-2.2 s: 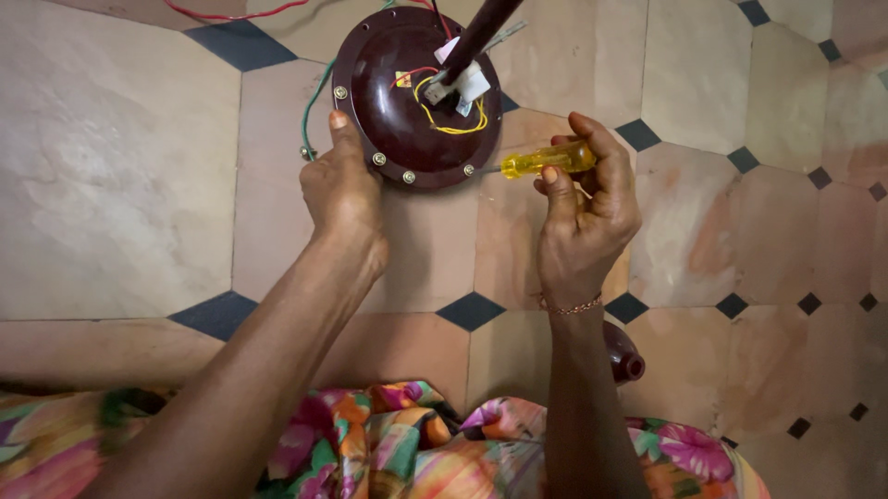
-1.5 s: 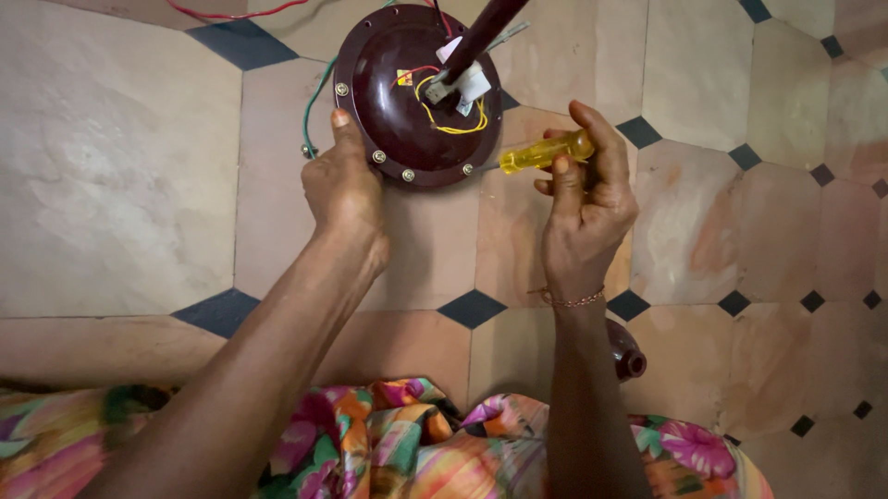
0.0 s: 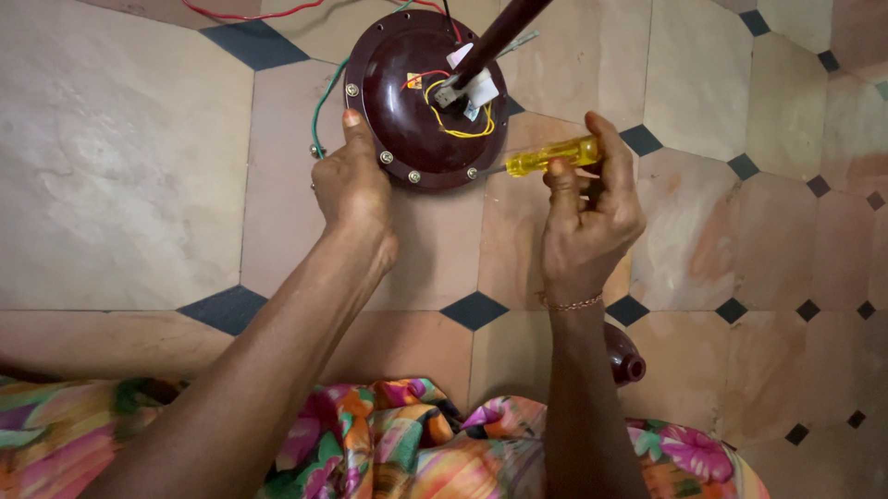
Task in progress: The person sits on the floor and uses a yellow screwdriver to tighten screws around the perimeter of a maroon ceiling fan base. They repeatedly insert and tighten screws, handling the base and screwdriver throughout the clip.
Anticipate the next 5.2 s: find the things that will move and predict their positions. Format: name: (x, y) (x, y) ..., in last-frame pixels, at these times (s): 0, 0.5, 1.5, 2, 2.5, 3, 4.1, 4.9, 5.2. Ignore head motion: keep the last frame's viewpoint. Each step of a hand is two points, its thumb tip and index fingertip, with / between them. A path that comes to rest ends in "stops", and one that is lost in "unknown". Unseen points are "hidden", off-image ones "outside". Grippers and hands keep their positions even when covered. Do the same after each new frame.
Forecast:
yellow-handled screwdriver: (542, 158) (554, 165) (558, 164) (560, 175) (560, 180) (540, 190) (544, 188) (539, 162) (524, 164)
left hand: (350, 113)/(389, 153) (349, 112)/(376, 166) (349, 112)/(375, 164) (346, 108)/(376, 158) (343, 115)/(372, 137) (458, 213)/(465, 215) (462, 228)/(468, 231) (433, 216)/(385, 187) (439, 220)/(417, 182)
right hand: (562, 153)/(593, 118) (589, 157)/(614, 133) (600, 163)/(624, 131) (611, 178)/(622, 153) (617, 181)/(624, 154) (602, 177)/(596, 153) (580, 176)/(595, 132) (548, 164)/(590, 124) (529, 169)/(567, 126)

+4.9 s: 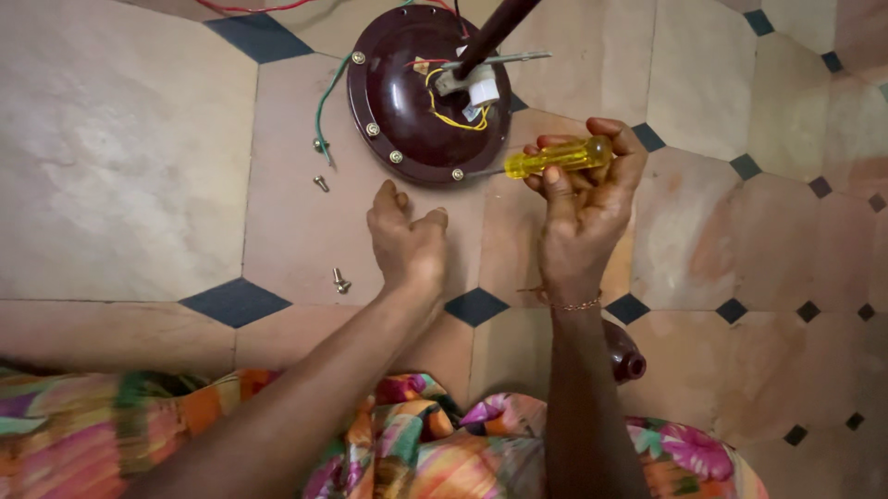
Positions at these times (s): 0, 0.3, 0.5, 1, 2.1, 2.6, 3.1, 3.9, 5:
yellow-handled screwdriver: (544, 161) (529, 163) (527, 162) (527, 162) (521, 164) (518, 156) (520, 161) (529, 162) (528, 164)
left hand: (437, 214)/(388, 185) (443, 217)/(421, 180) (445, 209)/(396, 170) (455, 213)/(396, 172) (457, 211)/(404, 178) (459, 211)/(418, 178) (460, 212)/(417, 177) (460, 212)/(411, 180) (469, 213)/(417, 181)
right hand: (553, 162)/(595, 124) (534, 167)/(572, 125) (533, 166)/(568, 127) (532, 165)/(568, 125) (545, 160)/(548, 107) (542, 162)/(553, 115) (545, 158)/(540, 120) (549, 165)/(564, 121) (545, 162)/(564, 129)

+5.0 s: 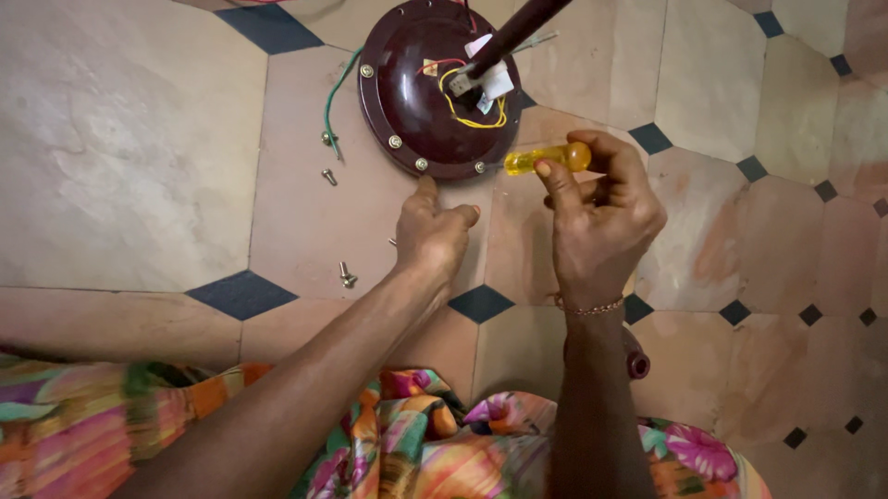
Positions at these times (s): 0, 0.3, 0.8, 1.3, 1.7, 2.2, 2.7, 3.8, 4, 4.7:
yellow-handled screwdriver: (537, 161) (541, 155) (542, 157) (543, 160) (545, 162) (548, 163) (551, 169) (552, 159) (553, 164) (419, 157)
left hand: (474, 209)/(422, 176) (473, 210)/(425, 179) (473, 209)/(425, 178) (472, 209)/(423, 177) (473, 209)/(429, 179) (475, 209)/(427, 178) (476, 211)/(434, 181) (479, 209)/(436, 178) (477, 211)/(437, 181) (472, 217)/(455, 207)
right hand: (554, 159)/(574, 126) (569, 156)/(578, 114) (565, 152)/(578, 125) (561, 153)/(585, 130) (569, 160)/(583, 131) (565, 159)/(590, 130) (562, 162)/(587, 128) (572, 163)/(584, 129) (554, 158)/(591, 132) (521, 204)/(515, 147)

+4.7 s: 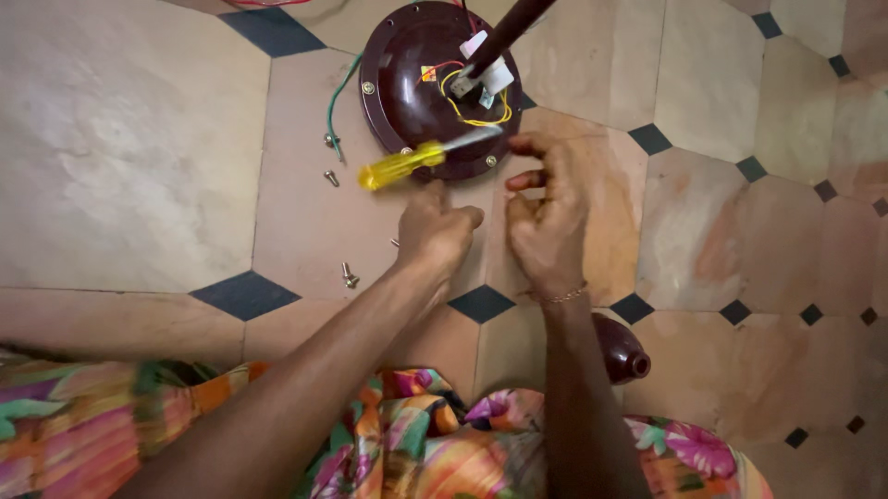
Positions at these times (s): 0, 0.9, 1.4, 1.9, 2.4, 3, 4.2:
yellow-handled screwdriver: (423, 157) (319, 148) (326, 170) (363, 75) (389, 82) (391, 88) (395, 90)
small metal screw: (429, 164) (429, 164) (438, 168) (446, 172) (454, 176) (439, 168) (433, 177)
left hand: (475, 216)/(458, 207) (303, 144)/(282, 125) (310, 149)/(296, 137) (353, 102)/(335, 95) (387, 113)/(371, 112) (392, 113)/(370, 114) (395, 116)/(374, 118)
right hand: (524, 203)/(518, 147) (461, 253)/(467, 238) (380, 324)/(379, 297) (415, 233)/(415, 220) (466, 173)/(472, 163) (458, 160)/(461, 149) (447, 170)/(445, 152)

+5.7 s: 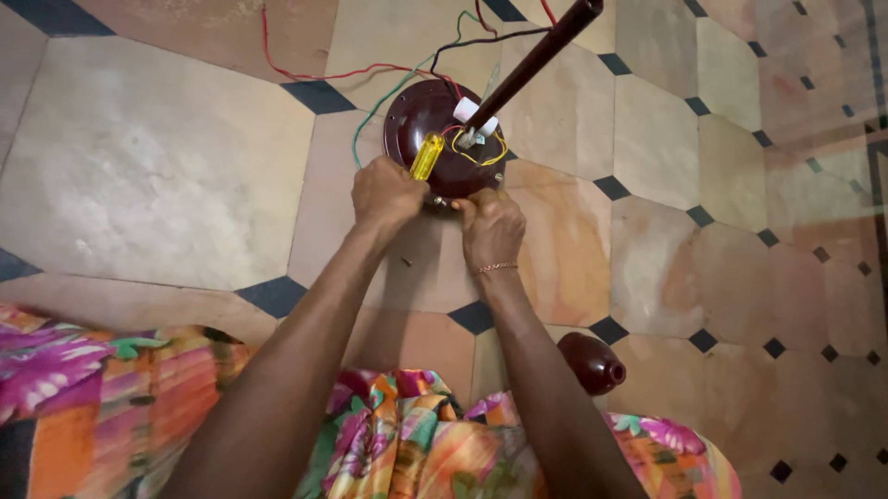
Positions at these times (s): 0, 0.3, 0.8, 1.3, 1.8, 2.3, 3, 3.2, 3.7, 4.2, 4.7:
yellow-handled screwdriver: (422, 166) (421, 168) (422, 165) (421, 168) (423, 166) (423, 165) (418, 173) (452, 211) (487, 274) (513, 264) (541, 205)
maroon ceiling fan base with rod: (445, 141) (447, 144) (447, 145) (446, 144) (448, 142) (460, 139) (468, 156) (502, 183) stops
small metal screw: (455, 204) (456, 204) hidden hidden hidden hidden (484, 213) stops
left hand: (420, 185)/(409, 194) (419, 187)/(408, 196) (424, 183)/(408, 190) (421, 185)/(411, 195) (422, 186)/(409, 197) (422, 184)/(408, 194) (417, 188)/(401, 183) (441, 227)/(438, 214) (480, 288)/(473, 280) (511, 272)/(500, 264) (464, 244)/(429, 211)
right hand: (456, 198)/(474, 200) (460, 199)/(479, 195) (452, 208)/(438, 194) (446, 202)/(455, 199) (440, 206)/(450, 195) (447, 203)/(446, 194) (482, 217)/(493, 191) (514, 257)/(519, 237) (508, 276)/(497, 246) (537, 248)/(520, 247) (567, 191)/(564, 183)

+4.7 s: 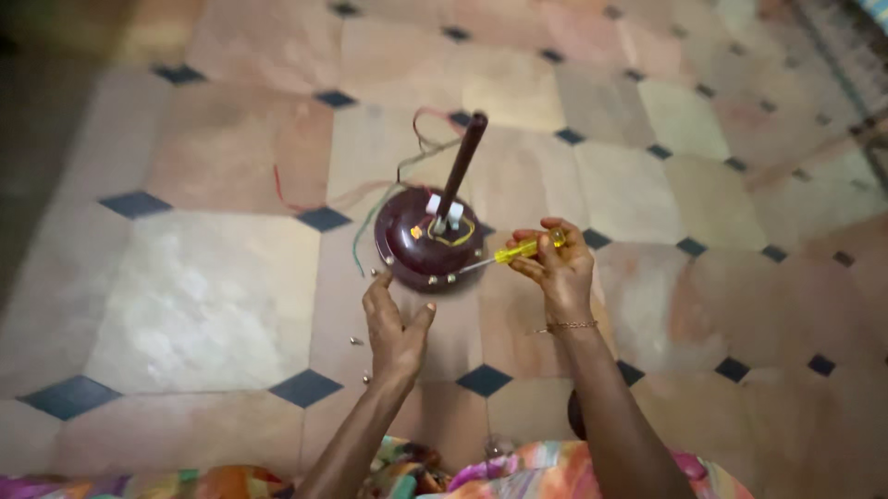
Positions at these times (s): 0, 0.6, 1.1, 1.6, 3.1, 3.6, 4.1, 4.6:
yellow-handled screwdriver: (516, 252) (510, 233) (506, 230) (491, 232) (493, 236) (513, 230) stops
maroon ceiling fan base with rod: (430, 238) (430, 238) (430, 238) (430, 238) (429, 185) stops
small metal screw: (451, 279) (445, 249) (446, 247) (455, 249) (454, 250) (466, 243) stops
left hand: (429, 307)/(386, 271) (442, 328)/(394, 250) (442, 337)/(407, 256) (419, 325)/(413, 253) (415, 313)/(412, 262) (427, 323)/(425, 272) (420, 325)/(420, 281) (414, 335)/(417, 288)
right hand: (545, 234)/(542, 223) (533, 222)/(539, 201) (520, 221)/(527, 200) (496, 233)/(503, 184) (521, 231)/(501, 200) (538, 227)/(534, 195) (530, 222)/(536, 197) (523, 224)/(530, 197)

